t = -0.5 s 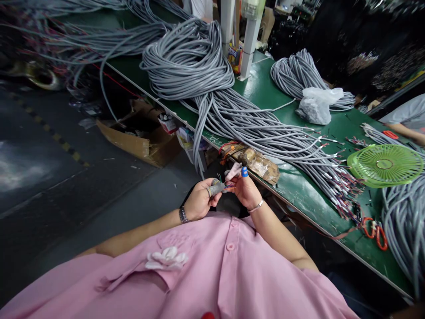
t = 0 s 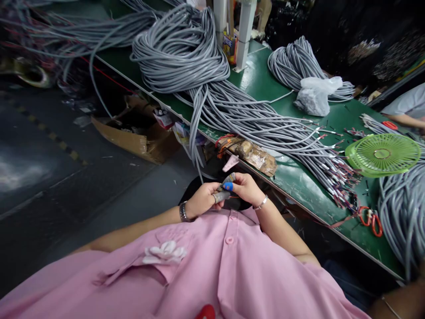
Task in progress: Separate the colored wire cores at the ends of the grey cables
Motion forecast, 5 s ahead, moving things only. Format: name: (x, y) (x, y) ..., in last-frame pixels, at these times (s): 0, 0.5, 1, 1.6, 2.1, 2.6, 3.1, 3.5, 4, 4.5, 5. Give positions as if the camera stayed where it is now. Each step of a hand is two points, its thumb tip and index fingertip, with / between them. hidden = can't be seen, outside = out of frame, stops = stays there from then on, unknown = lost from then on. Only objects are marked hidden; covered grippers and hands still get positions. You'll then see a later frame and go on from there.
grey cable with colored wire cores: (221, 188) (221, 182) (219, 173) (221, 176) (215, 178) (219, 184) (209, 177) (209, 176) (213, 180) stops
left hand: (228, 195)/(225, 198) (225, 186)/(224, 190) (224, 176)/(224, 181) (224, 179)/(222, 183) (218, 182)/(216, 187) (225, 190)/(223, 194) (215, 179)/(215, 180) (214, 178)/(213, 180) (218, 184)/(217, 187) (217, 184)/(216, 188) (219, 187)/(219, 190)
right hand: (224, 186)/(225, 186) (245, 167)/(234, 173) (241, 159)/(228, 167) (242, 156)/(229, 163) (225, 192)/(225, 181) (225, 183)/(228, 183) (222, 179)/(225, 180) stops

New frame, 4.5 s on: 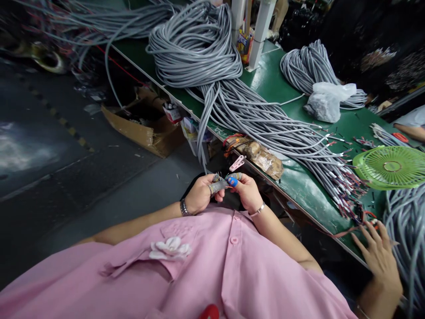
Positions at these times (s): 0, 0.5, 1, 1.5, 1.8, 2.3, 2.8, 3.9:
left hand: (225, 184)/(223, 188) (226, 187)/(226, 190) (228, 188)/(225, 191) (224, 183)/(223, 185) (230, 191)/(227, 194) (227, 186)/(225, 190) stops

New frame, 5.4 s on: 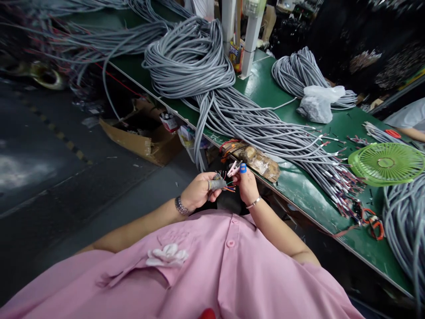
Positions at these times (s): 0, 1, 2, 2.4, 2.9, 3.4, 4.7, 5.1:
grey cable with colored wire cores: (221, 179) (218, 184) (217, 182) (221, 188) (220, 182) (221, 179) (218, 180) (217, 177)
left hand: (224, 183)/(222, 187) (220, 187)/(219, 190) (221, 186)/(219, 188) (230, 196)/(226, 198) (226, 188)/(223, 191) (227, 184)/(224, 187) (222, 184)/(221, 187) (222, 181)/(219, 182)
right hand: (242, 165)/(233, 173) (242, 165)/(233, 170) (237, 171)/(229, 179) (226, 187)/(228, 187) (229, 186)/(230, 186) (242, 164)/(231, 172) (244, 163)/(233, 169) (238, 172)/(230, 174)

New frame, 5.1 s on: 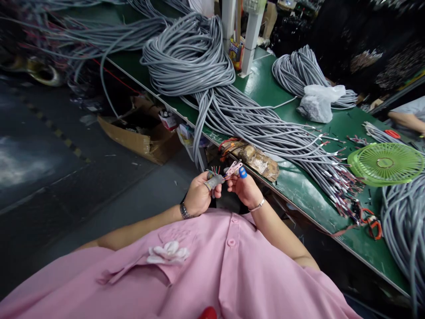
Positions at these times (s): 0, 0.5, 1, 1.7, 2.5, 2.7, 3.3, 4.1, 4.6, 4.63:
left hand: (221, 179)/(218, 181) (223, 188)/(221, 191) (222, 187)/(220, 190) (225, 181)/(222, 184) stops
right hand: (237, 170)/(229, 173) (225, 184)/(228, 184) (226, 183)/(227, 184) (240, 163)/(232, 169) (241, 163)/(233, 168) (239, 164)/(232, 168) (242, 164)/(232, 169) (240, 161)/(232, 167) (243, 161)/(232, 166) (244, 161)/(232, 168)

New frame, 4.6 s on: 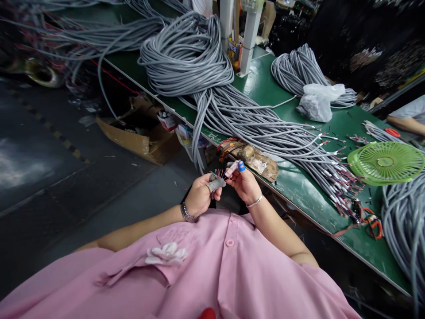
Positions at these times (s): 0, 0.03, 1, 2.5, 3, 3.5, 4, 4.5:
grey cable with colored wire cores: (218, 177) (218, 177) (222, 190) (217, 183) (216, 177) (220, 177) (217, 180) (216, 176)
left hand: (222, 181)/(220, 184) (222, 182)/(220, 185) (229, 198)/(228, 203) (223, 190)/(223, 194) (220, 182)/(219, 184) (222, 181)/(222, 183) (221, 186)/(220, 188) (220, 181)/(219, 183)
right hand: (242, 161)/(231, 167) (243, 161)/(230, 168) (231, 191)/(229, 189) (226, 184)/(227, 185) (236, 167)/(229, 172) (240, 162)/(232, 167) (239, 165)/(230, 170) (237, 167)/(232, 171)

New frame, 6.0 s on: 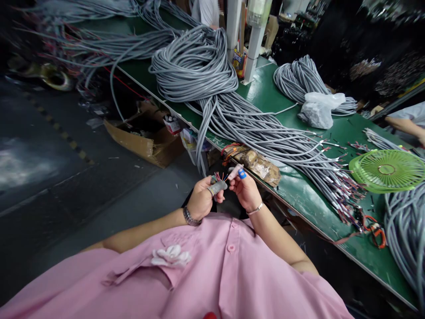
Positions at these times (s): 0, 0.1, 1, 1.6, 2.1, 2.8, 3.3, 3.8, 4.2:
grey cable with colored wire cores: (219, 180) (220, 180) (220, 181) (213, 141) stops
small bunch of grey cables: hidden hidden hidden hidden hidden (290, 147) (290, 146) (283, 58) (278, 106)
left hand: (224, 184)/(222, 186) (225, 184)/(223, 187) (226, 185)/(225, 186) (230, 204)/(232, 195) (226, 180)/(228, 176) (272, 159)/(273, 148) (270, 153)/(277, 148) (272, 80)/(264, 75) (270, 118)/(269, 116)
right hand: (240, 171)/(235, 175) (239, 171)/(235, 175) (243, 166)/(235, 172) (249, 176)/(242, 179) (274, 200)/(268, 199) (318, 203)/(312, 199) (318, 202)/(313, 196) stops

